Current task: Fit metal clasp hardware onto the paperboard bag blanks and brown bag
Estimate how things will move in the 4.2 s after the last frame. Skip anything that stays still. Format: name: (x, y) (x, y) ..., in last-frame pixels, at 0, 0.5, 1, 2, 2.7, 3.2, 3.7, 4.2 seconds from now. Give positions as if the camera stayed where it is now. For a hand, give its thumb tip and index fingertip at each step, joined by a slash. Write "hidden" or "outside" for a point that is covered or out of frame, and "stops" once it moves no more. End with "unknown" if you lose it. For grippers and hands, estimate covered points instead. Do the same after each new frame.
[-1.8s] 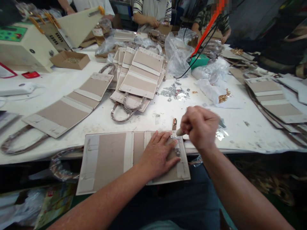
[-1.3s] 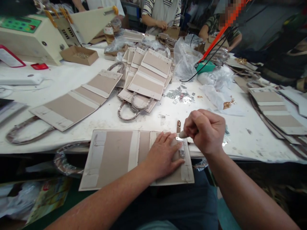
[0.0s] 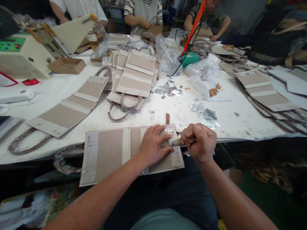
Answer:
beige bag blank with handles: (131, 153) (131, 153) (131, 153) (131, 153) (131, 153) (131, 153) (130, 153) (126, 160)
wooden-handled hand tool: (180, 142) (174, 141) (175, 142) (172, 144) (157, 146) (166, 142) (199, 205) (189, 210)
left hand: (173, 150)/(172, 137) (171, 147)/(172, 141) (171, 148)/(172, 144) (172, 149)/(172, 139) (171, 147)/(170, 132) (171, 150)/(170, 136) (170, 150)/(169, 137) (166, 182)/(163, 150)
right hand: (193, 125)/(191, 139) (184, 125)/(184, 140) (181, 129)/(183, 145) (178, 124)/(180, 139) (153, 133)/(163, 149) (173, 125)/(175, 142) (187, 160)/(187, 171) (178, 168)/(175, 172)

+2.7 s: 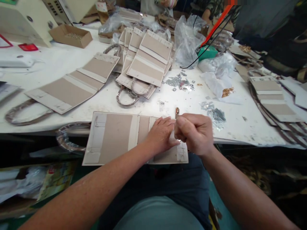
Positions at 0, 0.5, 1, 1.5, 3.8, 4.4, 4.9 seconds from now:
beige bag blank with handles: (137, 138) (137, 138) (136, 141) (135, 147) hidden (212, 166) (200, 150)
wooden-handled hand tool: (178, 135) (186, 133) (205, 198) (196, 201) hidden hidden hidden
left hand: (179, 140)/(180, 126) (179, 144)/(180, 129) (178, 144)/(179, 131) (172, 173)/(175, 142) unknown
right hand: (178, 121)/(183, 140) (199, 117)/(196, 134) (197, 154)/(194, 165) (190, 161)/(184, 165) unknown

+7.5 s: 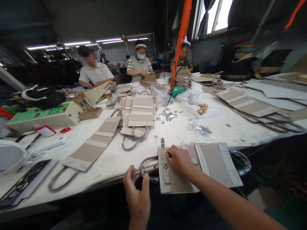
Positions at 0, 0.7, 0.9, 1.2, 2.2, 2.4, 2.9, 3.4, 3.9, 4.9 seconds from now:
beige bag blank with handles: (199, 166) (195, 165) (193, 165) (193, 167) (189, 168) (188, 168) (188, 172) (193, 172) (195, 167) (189, 166)
wooden-handled hand tool: (194, 162) (191, 167) (190, 166) (190, 163) (200, 140) (192, 148) (185, 161) (177, 152) (168, 142) (153, 146)
small metal backing plate: hidden hidden hidden hidden (188, 129) (172, 140) (161, 152) (162, 151) (164, 150) hidden
left hand: (147, 172)/(134, 164) (160, 161)/(161, 151) (161, 161)/(161, 151) (160, 162)/(161, 151) (162, 165)/(160, 152) (163, 166)/(160, 152) (162, 164)/(160, 152) (161, 152)/(159, 157) (163, 150)/(159, 152) (161, 150)/(159, 155)
right hand: (168, 153)/(169, 156) (167, 155)/(166, 157) (168, 156)/(166, 157) (166, 156)/(165, 156) (189, 132)/(189, 132) (174, 141)/(173, 141) (165, 153)/(163, 154) (165, 153)/(165, 153) (171, 125)/(175, 135) (147, 134)/(154, 144)

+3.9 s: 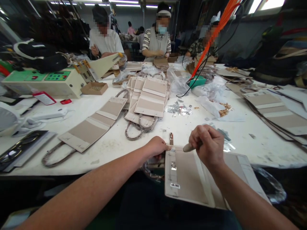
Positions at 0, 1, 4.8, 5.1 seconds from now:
beige bag blank with handles: (211, 180) (206, 178) (149, 106) (149, 106)
beige bag blank with handles: (276, 110) (276, 110) (133, 180) (108, 188)
wooden-handled hand tool: (189, 148) (167, 147) hidden hidden
right hand: (200, 127)/(201, 140) (161, 129)/(168, 144) outside outside

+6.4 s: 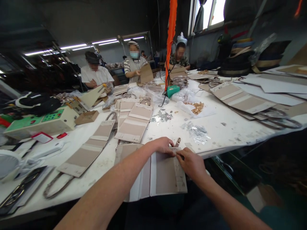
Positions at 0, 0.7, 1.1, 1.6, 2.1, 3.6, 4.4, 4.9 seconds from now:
beige bag blank with handles: (151, 171) (144, 172) (144, 171) (145, 168) stops
left hand: (174, 157)/(173, 149) (116, 154)/(116, 149) (169, 163)/(169, 152) (171, 158)/(171, 148) (171, 158)/(171, 147) (171, 161)/(170, 150) stops

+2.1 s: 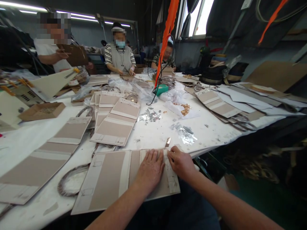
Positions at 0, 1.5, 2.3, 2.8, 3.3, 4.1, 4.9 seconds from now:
wooden-handled hand tool: hidden hidden (189, 166) hidden hidden (185, 129) hidden
metal clasp washer: hidden hidden hidden hidden hidden (173, 122) (169, 169)
left hand: (163, 163)/(163, 151) (163, 167)/(162, 154) (164, 167)/(162, 154) (163, 167)/(163, 155) (161, 154)/(161, 156) (163, 155)/(162, 156) (164, 157)/(162, 156)

